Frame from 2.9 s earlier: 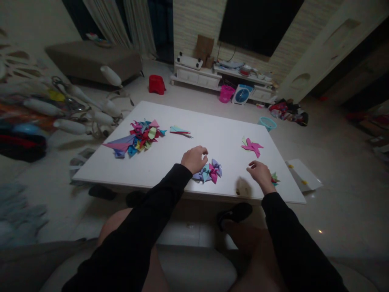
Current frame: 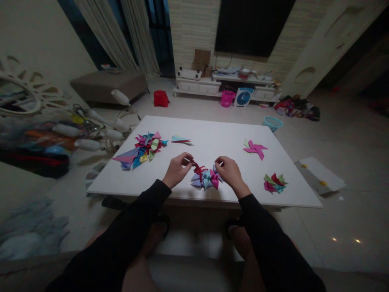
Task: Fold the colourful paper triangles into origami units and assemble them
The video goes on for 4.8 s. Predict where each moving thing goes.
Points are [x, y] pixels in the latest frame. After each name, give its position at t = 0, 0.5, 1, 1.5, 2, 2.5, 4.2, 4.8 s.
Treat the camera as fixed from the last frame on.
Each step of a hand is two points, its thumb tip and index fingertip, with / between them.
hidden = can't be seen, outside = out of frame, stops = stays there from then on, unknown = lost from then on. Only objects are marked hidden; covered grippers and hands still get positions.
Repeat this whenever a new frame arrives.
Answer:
red paper crane: [198, 170] [205, 164] [201, 169] [199, 170] [207, 158] [203, 165] stops
yellow origami piece: [145, 158] [145, 158] [145, 158] [145, 158] [145, 158] [145, 158] [157, 155] [196, 164]
left hand: [194, 164]/[194, 161] [196, 165]/[194, 161] [192, 165]/[189, 161] [192, 165]/[191, 159] [190, 160]/[190, 153] [186, 159]/[187, 154] [160, 164]/[158, 161] [193, 177]/[197, 168]
right hand: [217, 165]/[215, 165] [216, 169]/[208, 155] [211, 167]/[208, 158] [205, 169]/[203, 170] [212, 159]/[210, 160] [208, 163]/[209, 166] [207, 158]/[206, 159] [200, 161]/[198, 162]

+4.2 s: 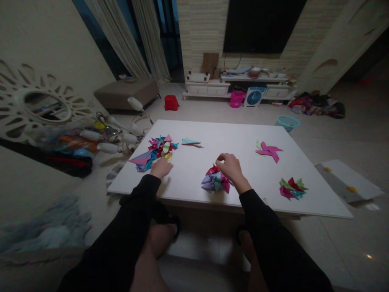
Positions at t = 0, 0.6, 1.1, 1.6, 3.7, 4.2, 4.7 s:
yellow origami piece: [168, 157] [207, 166] [208, 167] [208, 169] [212, 169] [225, 167] [280, 169]
left hand: [172, 166]/[169, 164] [203, 180]/[207, 170] [204, 180]/[208, 172] [206, 176]/[207, 172] [215, 178]/[203, 181] [217, 175]/[215, 178] [200, 160]/[200, 163]
right hand: [218, 161]/[217, 162] [210, 164]/[209, 165] [209, 168]/[209, 167] [209, 168]/[209, 169] [214, 168]/[213, 169] [228, 167]/[229, 168] [284, 169]/[284, 170]

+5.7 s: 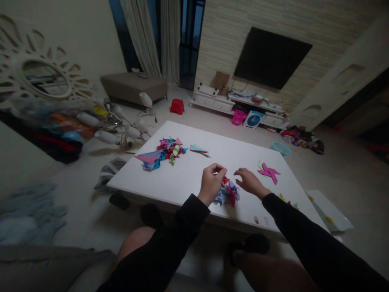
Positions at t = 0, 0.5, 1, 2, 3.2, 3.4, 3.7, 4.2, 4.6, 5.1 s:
small green origami piece: [172, 160] [172, 159] [186, 163] [221, 173] [226, 179] stops
left hand: [228, 169]/[225, 173] [212, 157]/[211, 160] [203, 157]/[203, 160] [226, 174]/[222, 168] [230, 183]/[229, 175] [231, 182]/[229, 175] [232, 182]/[229, 176] [233, 183]/[229, 176] [231, 183]/[229, 178] [234, 182]/[231, 179]
right hand: [237, 180]/[233, 177] [174, 169]/[171, 169] [204, 173]/[197, 170] [233, 188]/[226, 182] [233, 184]/[233, 183] stops

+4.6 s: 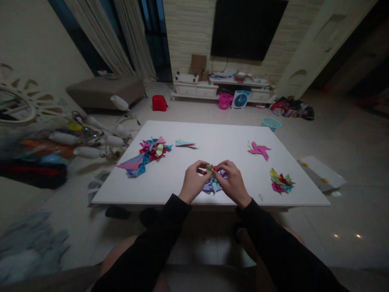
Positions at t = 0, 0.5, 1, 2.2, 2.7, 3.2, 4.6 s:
small green origami piece: [210, 168] [208, 169] [213, 168] hidden [270, 179] stops
blue origami piece: [141, 170] [141, 170] [141, 170] [141, 170] hidden hidden [223, 174]
left hand: [212, 172]/[211, 167] [215, 171]/[212, 168] [221, 171]/[219, 167] [207, 171]/[207, 167] [162, 168]/[158, 166] unknown
right hand: [215, 172]/[215, 175] [216, 170]/[216, 173] [222, 170]/[222, 173] [267, 170]/[268, 170] [232, 164]/[232, 165] [235, 166]/[234, 167] [220, 175]/[219, 174]

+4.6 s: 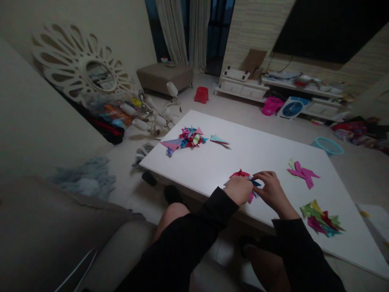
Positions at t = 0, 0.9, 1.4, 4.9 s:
blue origami piece: [256, 183] [259, 186] [289, 195] hidden
left hand: [249, 190]/[249, 188] [252, 194]/[252, 190] [269, 192]/[275, 192] [242, 163]/[249, 162]
right hand: [252, 183]/[251, 182] [252, 187]/[251, 188] [289, 197]/[288, 198] [203, 147]/[202, 147]

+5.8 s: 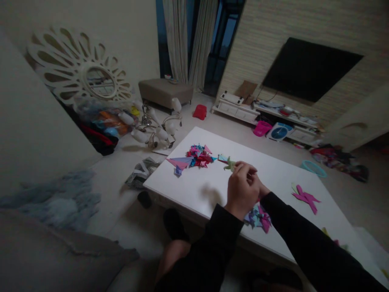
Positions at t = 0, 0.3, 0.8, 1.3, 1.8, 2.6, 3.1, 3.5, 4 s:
light green paper crane: [251, 181] [278, 195] [300, 202] [299, 204] [294, 200] [294, 206] [294, 207] [297, 206] [291, 204]
left hand: [252, 177]/[258, 174] [264, 187]/[266, 186] [300, 201]/[292, 193] [305, 208]/[296, 203] [295, 204]/[290, 200] [289, 205]/[291, 204] [288, 207]/[295, 206] [294, 204]/[290, 189] [300, 209]/[288, 191]

